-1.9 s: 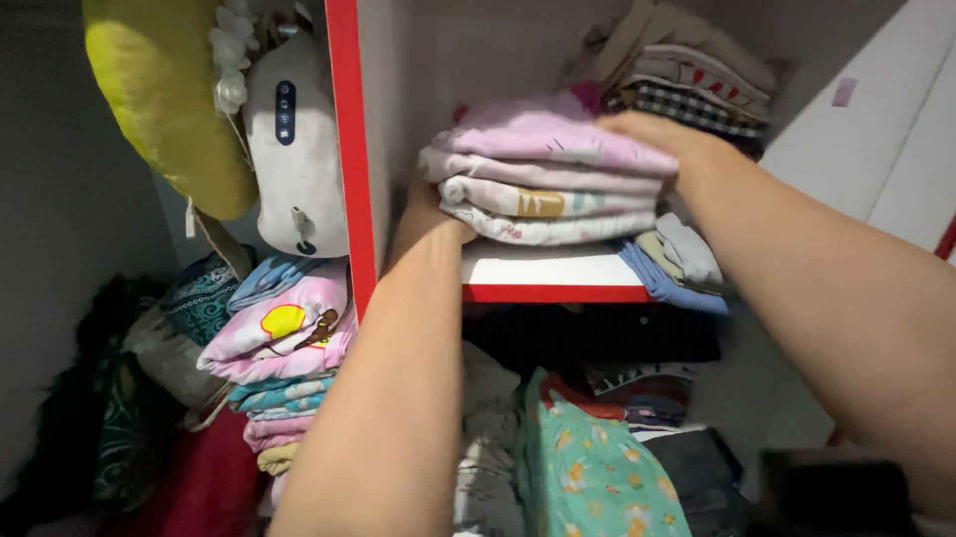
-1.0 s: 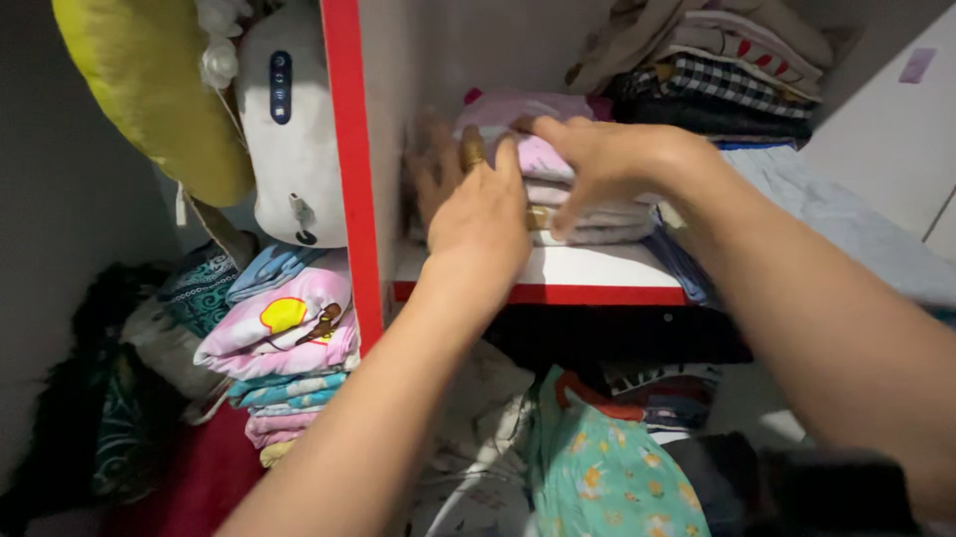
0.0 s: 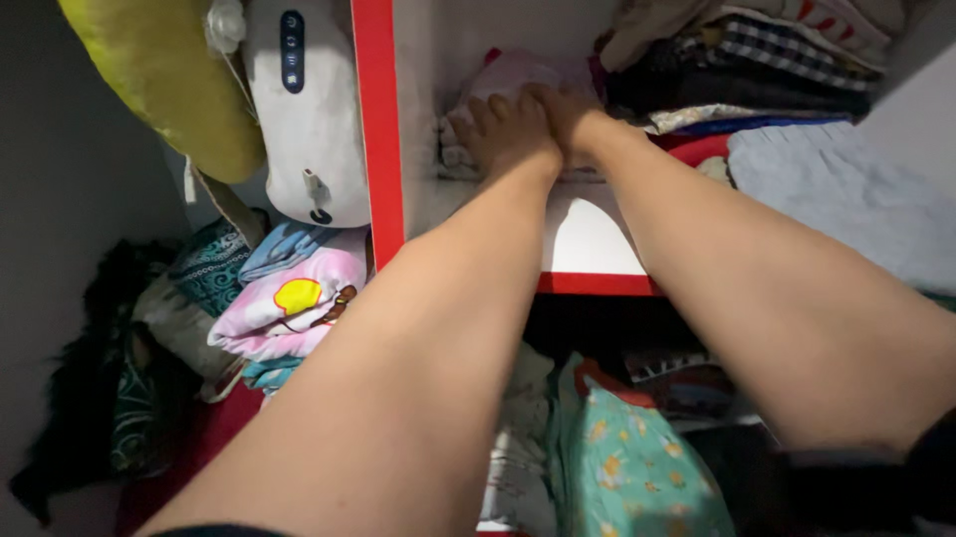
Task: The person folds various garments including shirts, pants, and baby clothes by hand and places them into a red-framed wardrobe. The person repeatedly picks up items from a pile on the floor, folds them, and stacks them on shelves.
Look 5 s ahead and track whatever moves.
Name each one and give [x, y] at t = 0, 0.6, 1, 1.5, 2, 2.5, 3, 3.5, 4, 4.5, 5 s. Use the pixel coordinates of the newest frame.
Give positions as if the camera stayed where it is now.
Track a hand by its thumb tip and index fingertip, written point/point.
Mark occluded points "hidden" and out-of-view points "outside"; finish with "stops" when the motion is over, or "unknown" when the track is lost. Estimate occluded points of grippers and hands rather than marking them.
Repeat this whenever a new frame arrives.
stack of folded pink and white clothes: [526, 119] [574, 135] stops
green fairy-print garment: [627, 462] [627, 462] [626, 482] [660, 496] [696, 493] [746, 495] [734, 134] [597, 9] [566, 65] stops
left hand: [545, 146]/[523, 89] [568, 491]/[580, 451] [590, 503]/[546, 464] [627, 465]/[618, 465] [621, 459]/[631, 431] [492, 442]/[560, 368] [557, 68]/[591, 67] outside [496, 25]/outside [522, 49]/outside [518, 62]/[491, 37]
right hand: [534, 154]/[524, 94] [754, 407]/[747, 399] [701, 500]/[732, 501] [698, 500]/[684, 512] [767, 435]/[712, 470] [899, 319]/[798, 339] [825, 44]/[757, 53] outside [602, 45]/[600, 42] [592, 79]/[596, 77] [583, 69]/[590, 70]

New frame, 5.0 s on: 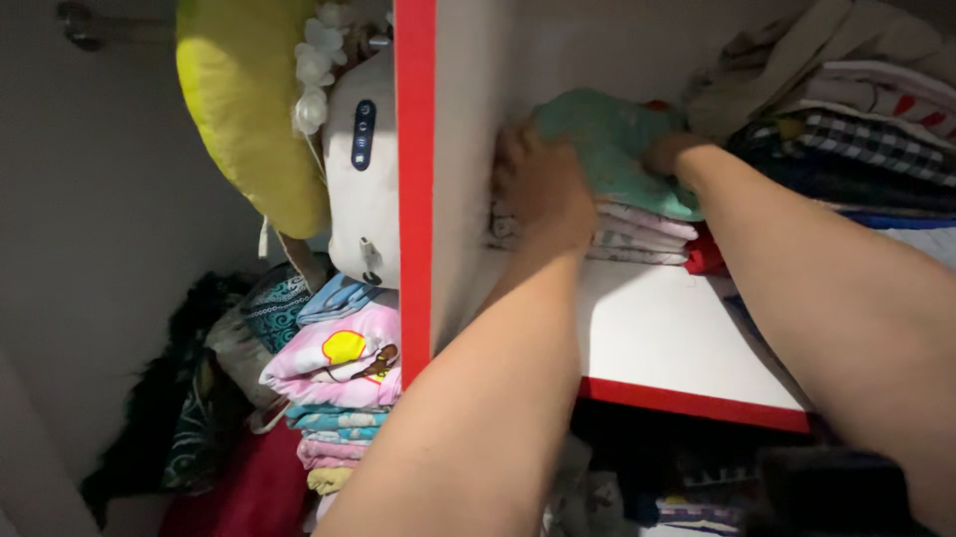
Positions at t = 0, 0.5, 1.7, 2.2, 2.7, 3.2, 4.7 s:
green fairy-print garment: [612, 149] [592, 118] [620, 162] stops
stack of folded gray, khaki and blue clothes: [919, 246] [919, 246] outside [661, 290] [601, 267] [613, 275] [610, 274]
left hand: [564, 147]/[541, 124] [605, 197]/[618, 134] [934, 328]/[807, 281] [600, 265]/[563, 247] [616, 244]/[589, 239] [685, 355]/[658, 301] [652, 272]/[617, 239]
right hand: [634, 148]/[643, 147] [636, 74]/[649, 56] outside [655, 253]/[701, 233] [602, 238]/[633, 227] [723, 214]/[693, 245] [655, 203]/[669, 234]

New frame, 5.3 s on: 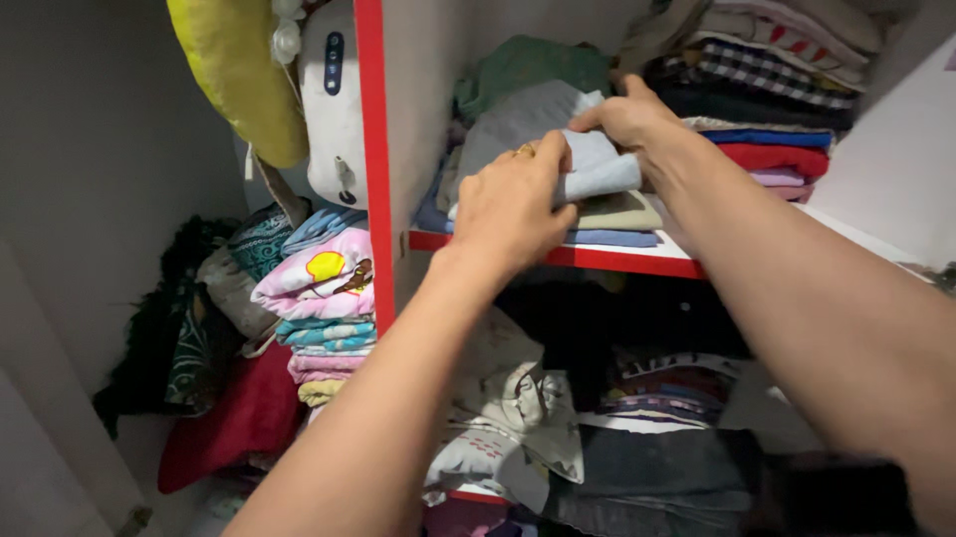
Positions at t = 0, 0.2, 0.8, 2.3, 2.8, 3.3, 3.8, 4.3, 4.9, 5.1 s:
left hand: [568, 208]/[558, 162] [533, 208]/[556, 169] [516, 217]/[548, 182] outside outside outside outside outside outside outside
right hand: [579, 132]/[608, 91] [571, 143]/[611, 107] [602, 148]/[611, 155] outside unknown

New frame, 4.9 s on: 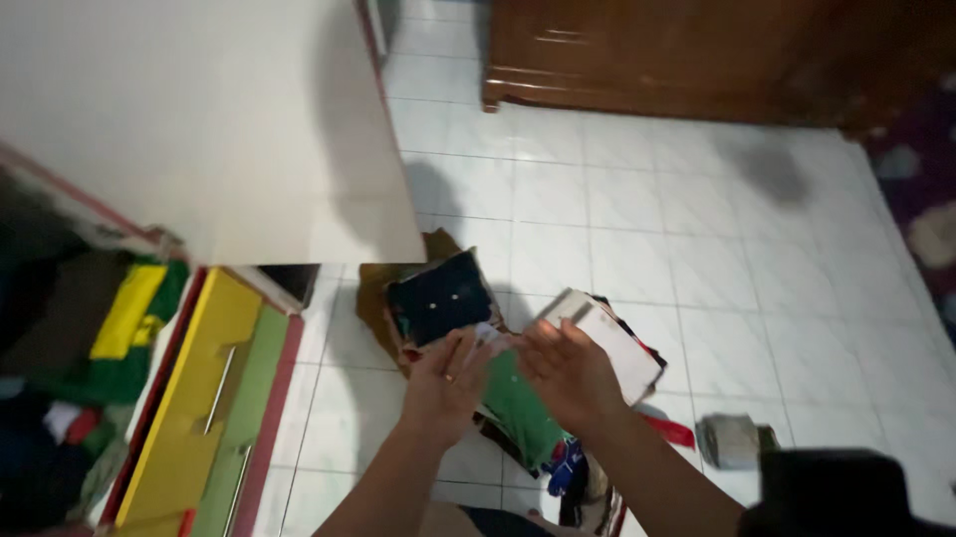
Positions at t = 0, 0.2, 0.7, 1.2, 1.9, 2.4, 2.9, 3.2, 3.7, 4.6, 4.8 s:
left hand: [447, 337]/[466, 332] [422, 354]/[434, 340] [136, 408]/[142, 385] outside outside outside outside outside outside outside outside
right hand: [567, 321]/[539, 327] [552, 323]/[525, 328] [408, 342]/[381, 351] [188, 380]/[180, 390] [102, 270]/[87, 296] outside outside outside outside outside outside

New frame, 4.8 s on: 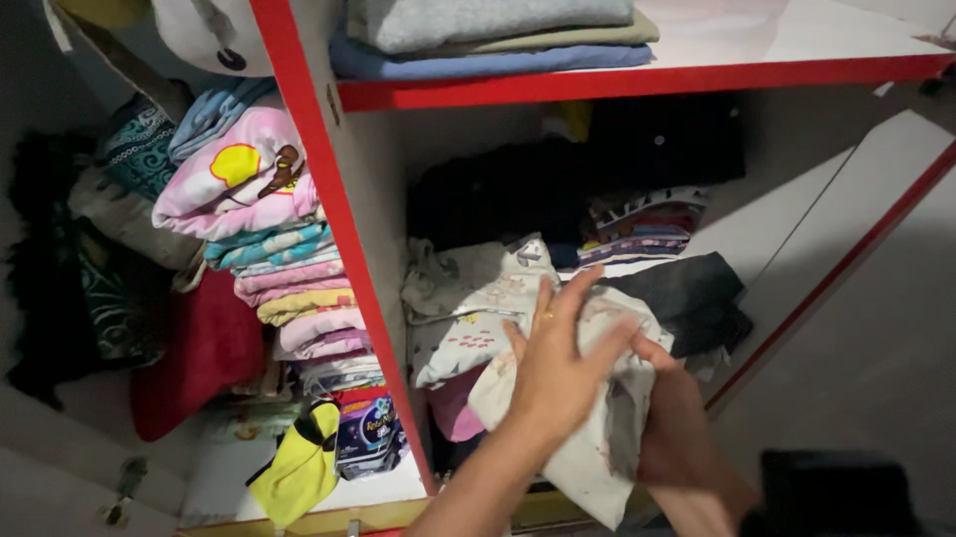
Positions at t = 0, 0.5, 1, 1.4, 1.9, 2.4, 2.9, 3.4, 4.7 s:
cream animal-print pants: [590, 395] [596, 356] [568, 314] [578, 309] [601, 327] [564, 301] [536, 342] [601, 332] [475, 390]
left hand: [631, 334]/[588, 269] [568, 324]/[568, 294] [452, 319]/[482, 289] [453, 305]/[480, 286] [533, 327]/[485, 310] [457, 282]/[447, 256] [391, 427]/[400, 382] [408, 349]/[450, 315] [209, 470]/[248, 431]
right hand: [634, 334]/[586, 324] [629, 301]/[580, 290] [729, 317]/[686, 291] [705, 294]/[691, 276] [674, 345]/[655, 326] [725, 289]/[694, 265] [711, 234]/[692, 232] [645, 342]/[630, 349] [470, 335]/[467, 321]

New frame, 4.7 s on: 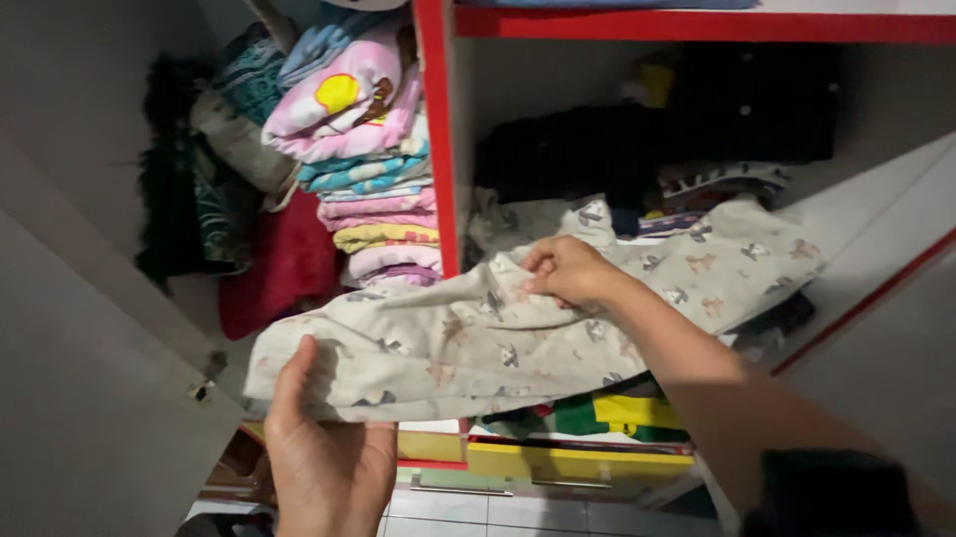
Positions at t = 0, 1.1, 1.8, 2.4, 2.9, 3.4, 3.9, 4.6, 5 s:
cream animal-print pants: [530, 328] [529, 310] [531, 313] [467, 326] [469, 329] [584, 342] [594, 335] [585, 352] [575, 349]
left hand: [304, 342]/[334, 320] [299, 335]/[341, 295] [294, 335]/[331, 301] [313, 340]/[360, 294] [311, 341]/[358, 295] [448, 400]/[461, 378] [462, 356]/[469, 347] [454, 365]/[480, 351] [448, 364]/[485, 355]
right hand: [528, 284]/[526, 271] [766, 292]/[784, 296] [778, 277]/[780, 297] [548, 364]/[546, 363] [614, 294]/[632, 289] [709, 259]/[746, 228] [580, 323]/[618, 295] [597, 314]/[583, 313] [590, 242]/[621, 241]

